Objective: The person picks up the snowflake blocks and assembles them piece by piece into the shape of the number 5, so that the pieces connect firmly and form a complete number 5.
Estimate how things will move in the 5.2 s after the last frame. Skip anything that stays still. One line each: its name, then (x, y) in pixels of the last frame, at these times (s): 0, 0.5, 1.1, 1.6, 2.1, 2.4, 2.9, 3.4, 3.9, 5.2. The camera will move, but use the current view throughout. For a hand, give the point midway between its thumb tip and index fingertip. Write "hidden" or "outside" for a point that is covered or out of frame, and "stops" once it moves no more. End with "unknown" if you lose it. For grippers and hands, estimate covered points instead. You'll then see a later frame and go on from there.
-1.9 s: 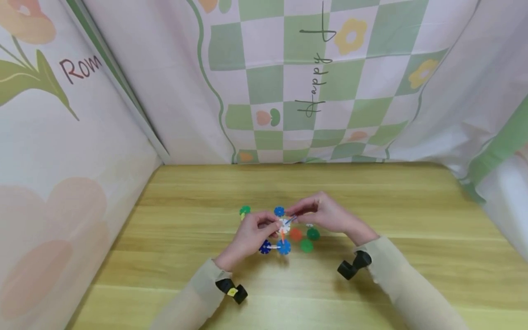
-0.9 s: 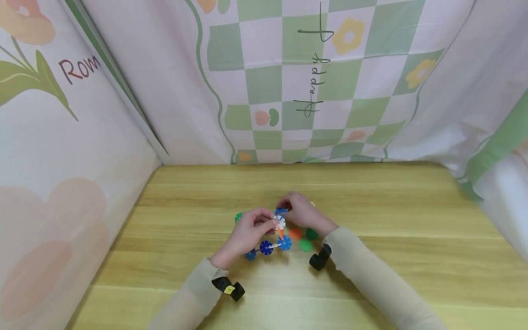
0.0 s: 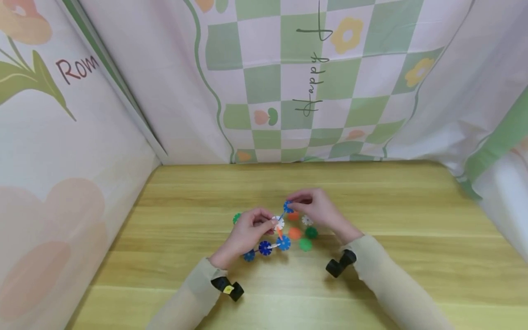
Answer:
multicolored snowflake block chain: (284, 243) (284, 243) (282, 243) (281, 241) (281, 241) (289, 241) (295, 246) (291, 244) stops
blue snowflake block: (289, 207) (292, 203) (289, 206) (286, 205) (284, 205) (284, 204) (281, 211) stops
left hand: (286, 221) (287, 221) (287, 220) (286, 219) (285, 219) (288, 221) (288, 209) stops
right hand: (299, 203) (304, 200) (302, 203) (299, 202) (296, 201) (297, 199) (293, 205) (303, 195) (320, 199) (317, 205)

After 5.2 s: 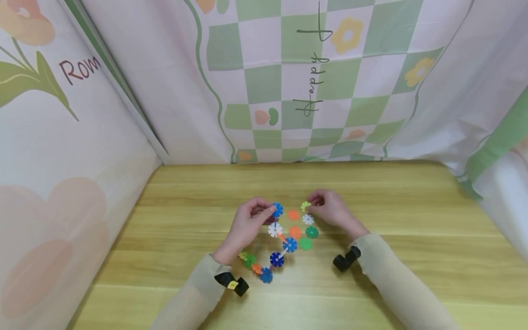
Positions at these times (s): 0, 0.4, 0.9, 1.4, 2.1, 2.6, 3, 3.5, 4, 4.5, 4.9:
yellow snowflake block: (306, 206) (305, 203) (297, 204) (291, 205) (286, 205) stops
right hand: (318, 205) (318, 203) (311, 205) (305, 206) (301, 203) (299, 206) (299, 207) (302, 200) (304, 211) (304, 214) (305, 216)

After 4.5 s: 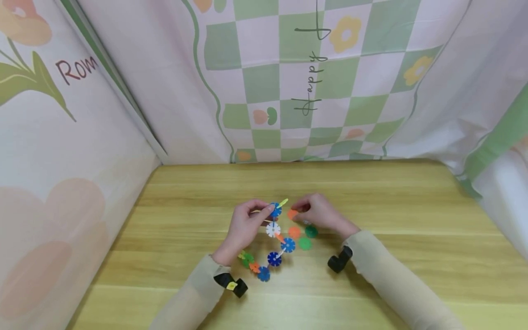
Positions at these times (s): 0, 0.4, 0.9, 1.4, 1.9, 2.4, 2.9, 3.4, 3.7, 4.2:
blue snowflake block: (276, 210) (276, 211) (275, 211) (275, 211) (275, 212) (276, 212) (275, 212) (275, 212) (274, 214) (269, 220)
yellow snowflake block: (282, 203) (283, 204) (283, 204) (282, 204) (282, 204) (284, 205) (281, 205) (281, 203) (279, 206) (274, 211)
orange snowflake block: (293, 214) (294, 216) (296, 212) (297, 198) (294, 197) (292, 198) (289, 200) (286, 195) (283, 197) (278, 201)
right hand: (303, 214) (304, 216) (306, 212) (309, 196) (305, 195) (303, 196) (300, 197) (299, 191) (298, 194) (294, 198)

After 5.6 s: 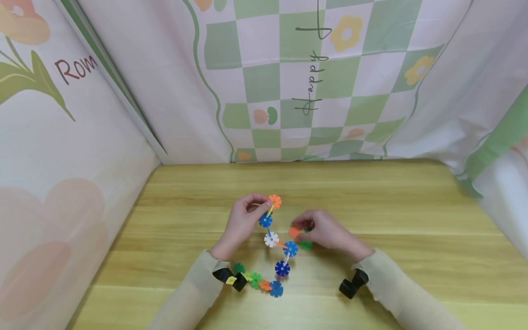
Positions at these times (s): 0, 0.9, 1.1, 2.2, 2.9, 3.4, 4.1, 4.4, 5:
orange snowflake block: (295, 233) (293, 231) (294, 232) (297, 200) (292, 196) (287, 198) (284, 200) stops
right hand: (304, 232) (303, 232) (303, 232) (309, 201) (304, 197) (301, 200) (298, 202) (297, 203) (306, 203)

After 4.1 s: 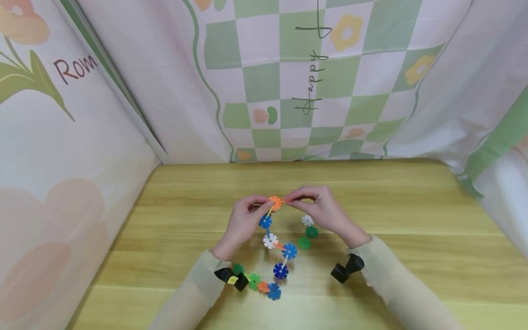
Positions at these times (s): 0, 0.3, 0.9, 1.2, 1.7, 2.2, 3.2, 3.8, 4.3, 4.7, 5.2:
white snowflake block: (308, 220) (308, 220) (308, 220) (308, 220) (308, 220) (306, 221) (301, 208) (296, 191) (293, 192) stops
right hand: (298, 202) (297, 203) (306, 203) (315, 213) (316, 219) (316, 222) (312, 208) (308, 189) (304, 189) stops

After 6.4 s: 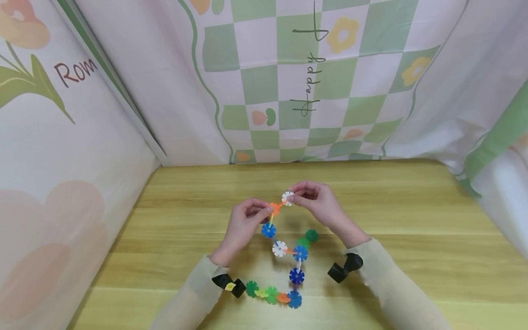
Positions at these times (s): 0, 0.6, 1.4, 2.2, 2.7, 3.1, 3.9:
blue snowflake block: (269, 230) (265, 234) (263, 237) stops
yellow snowflake block: (272, 219) (267, 223) (265, 226) stops
orange snowflake block: (275, 210) (271, 214) (269, 217) (265, 218) stops
orange snowflake block: (281, 204) (277, 207) (274, 211) (269, 211) stops
white snowflake block: (288, 198) (283, 200) (280, 202) stops
dark green snowflake block: (312, 236) (312, 236) (312, 236) (312, 236) (310, 234) (310, 234) (305, 225)
right hand: (300, 195) (295, 197) (296, 197) (319, 220) (323, 232) (323, 233) (318, 226)

